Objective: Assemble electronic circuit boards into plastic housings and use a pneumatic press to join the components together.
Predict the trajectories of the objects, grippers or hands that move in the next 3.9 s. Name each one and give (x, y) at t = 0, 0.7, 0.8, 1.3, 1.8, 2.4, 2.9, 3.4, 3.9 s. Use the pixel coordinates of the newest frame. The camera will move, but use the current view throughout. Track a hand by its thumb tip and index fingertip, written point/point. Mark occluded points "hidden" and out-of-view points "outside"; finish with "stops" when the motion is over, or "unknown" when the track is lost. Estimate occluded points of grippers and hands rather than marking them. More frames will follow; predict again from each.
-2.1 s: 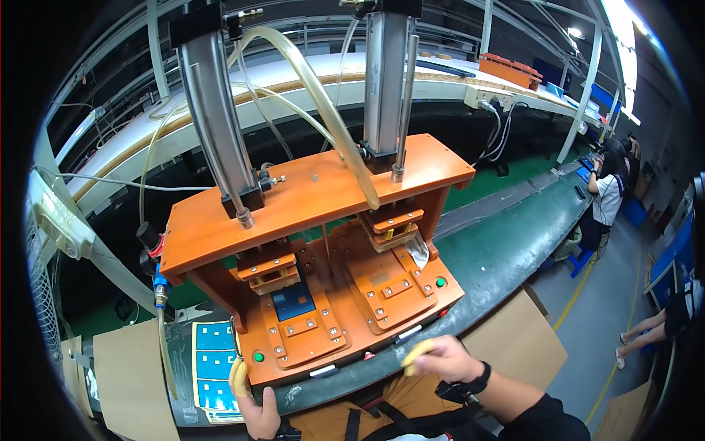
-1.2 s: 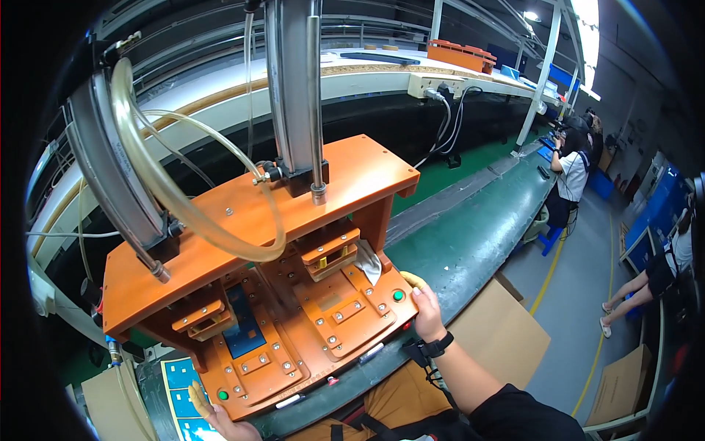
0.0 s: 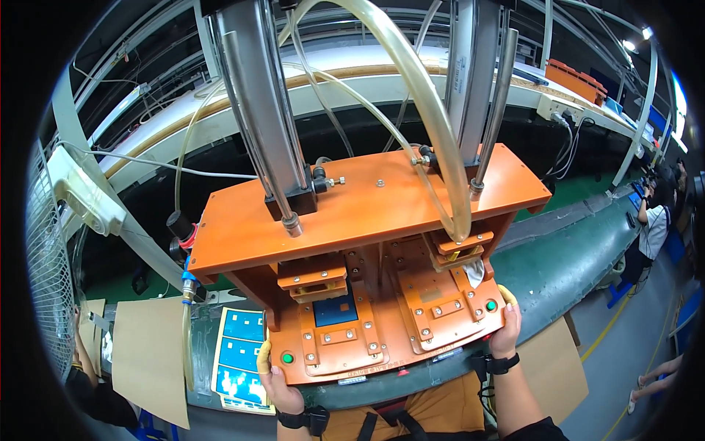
black plastic phone housing: hidden hidden hidden (542, 190) (542, 190) (542, 190) (542, 190) (542, 190) (524, 188)
left hand: (274, 367)/(268, 344) (278, 366)/(272, 341) (276, 370)/(268, 345) (266, 371)/(262, 342) (271, 365)/(267, 343) (272, 366)/(266, 341) (269, 365)/(265, 343) (265, 366)/(261, 345) (250, 378)/(251, 358)
right hand: (510, 305)/(499, 288) (512, 306)/(502, 289) (508, 306)/(500, 289) (493, 306)/(486, 289) (503, 309)/(495, 291) (503, 307)/(495, 289) (508, 296)/(496, 294) (517, 212)/(524, 206) (506, 204)/(518, 202)

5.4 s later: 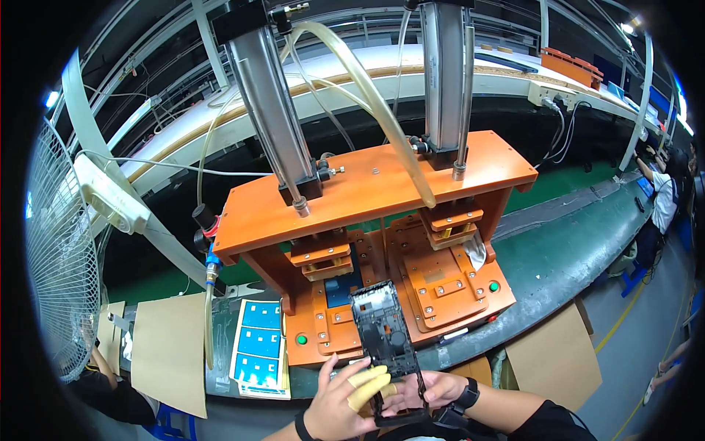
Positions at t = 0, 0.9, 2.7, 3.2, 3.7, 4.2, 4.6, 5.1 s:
black plastic phone housing: (388, 351) (349, 306) (349, 306) (378, 306) (549, 259) (515, 220) hidden hidden
blue adhesive film with square cutouts: (342, 287) hidden hidden hidden (543, 254) (505, 216) hidden hidden
blue adhesive film with square cutouts: (257, 370) (257, 370) (226, 406) (336, 356) (343, 304) (339, 287) (340, 293) (342, 286)
left hand: (389, 412)/(383, 376) (342, 360)/(329, 303) (203, 408)/(206, 405) (315, 330)/(317, 329) (313, 272)/(318, 261) (320, 264)/(320, 251) (319, 271)/(320, 257) (335, 276)/(334, 259)
right hand: (427, 395)/(375, 384) (425, 395)/(404, 382) (343, 392)/(335, 372) (443, 314)/(437, 300) (578, 292)/(576, 283) (531, 233)/(526, 230) (483, 208)/(477, 213) (508, 241)/(501, 243)

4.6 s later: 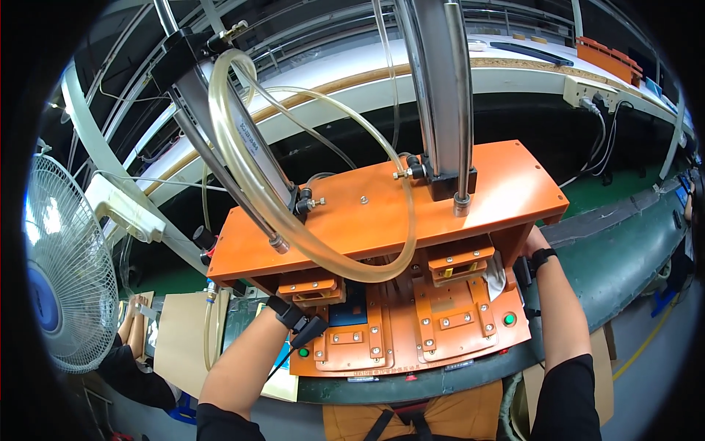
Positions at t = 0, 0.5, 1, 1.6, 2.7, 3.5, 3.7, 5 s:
left hand: (328, 284)/(331, 268) (341, 292)/(343, 273) (300, 361)/(288, 340) (292, 356)/(292, 336) unknown
right hand: (513, 217)/(506, 222) (535, 261)/(527, 262) (528, 316)/(529, 296) (527, 318)/(523, 295) (525, 320)/(522, 298) unknown

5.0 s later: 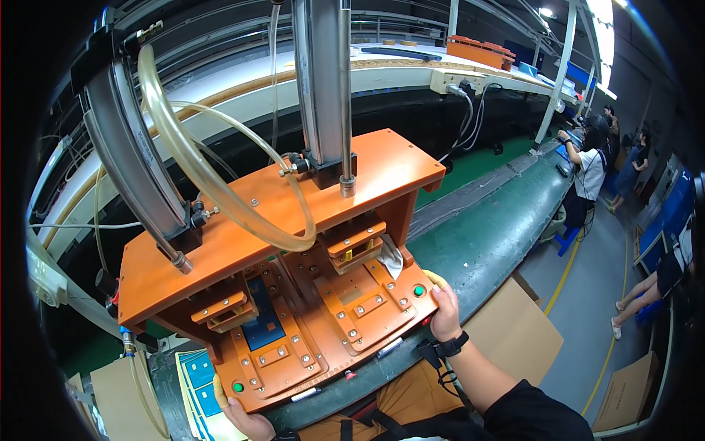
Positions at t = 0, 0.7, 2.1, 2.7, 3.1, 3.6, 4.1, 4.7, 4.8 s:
black plastic phone housing: (498, 149) (498, 149) (427, 177) (441, 186) (495, 283) (329, 395) (268, 360) (264, 351) (265, 350)
left hand: (228, 398)/(218, 376) (226, 399)/(216, 376) (223, 411)/(214, 389) (223, 410)/(217, 385) (231, 406)/(215, 392) outside/(347, 418) (279, 394)/(266, 345) (266, 388)/(262, 341) (267, 388)/(262, 341)

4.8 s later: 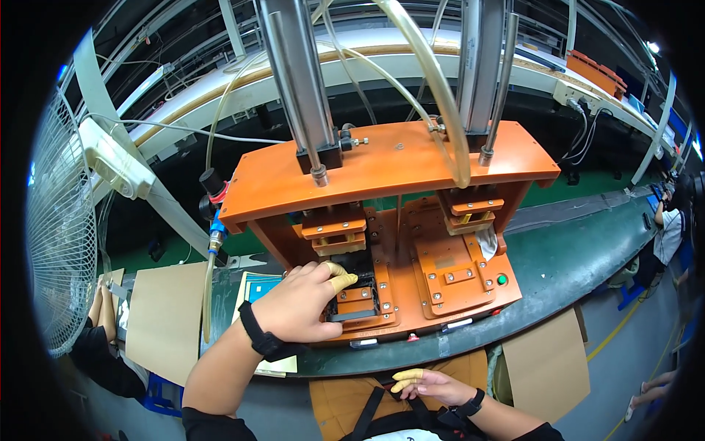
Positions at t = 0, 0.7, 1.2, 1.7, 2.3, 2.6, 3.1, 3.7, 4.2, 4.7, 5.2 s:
black plastic phone housing: (354, 286) (354, 289) (354, 289) (354, 289) (354, 289) (354, 289) (375, 286) (563, 250) (523, 207) hidden hidden
blue adhesive film with square cutouts: (261, 323) (261, 323) (261, 323) (266, 322) (208, 312) (201, 347) (331, 335) (348, 276) (342, 260) (345, 261) (353, 264)
left hand: (335, 323)/(349, 279) (322, 342)/(312, 297) (289, 346)/(280, 324) (293, 343)/(287, 335) (186, 319)/(190, 318) (177, 355)/(180, 351) (303, 304)/(303, 300) (323, 243)/(327, 233) (324, 238)/(326, 227) (330, 246)/(331, 230) (332, 289)/(332, 263)
right hand: (417, 387)/(397, 377) (415, 394)/(396, 382) (380, 398)/(362, 385) (323, 390)/(312, 368) (300, 380)/(292, 362) (330, 388)/(315, 360) (420, 305)/(418, 293) (584, 291)/(580, 284) (532, 218)/(525, 216) (495, 214)/(490, 218) (519, 226)/(514, 228)

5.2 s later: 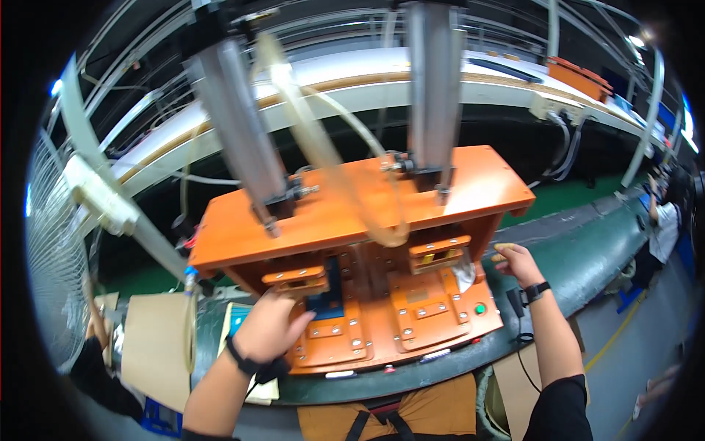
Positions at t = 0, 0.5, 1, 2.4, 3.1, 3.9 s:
black plastic phone housing: hidden hidden hidden (368, 356) (324, 321) (334, 326)
left hand: (304, 325)/(301, 301) (264, 352)/(264, 339) (259, 349)/(265, 339) (369, 425)/(371, 397) (315, 360)/(322, 318) (294, 397)/(276, 357)
right hand: (498, 246)/(494, 248) (511, 216)/(518, 207) (491, 203)/(503, 193) (412, 415)/(355, 399) (423, 384)/(391, 379) (397, 388)/(370, 387)

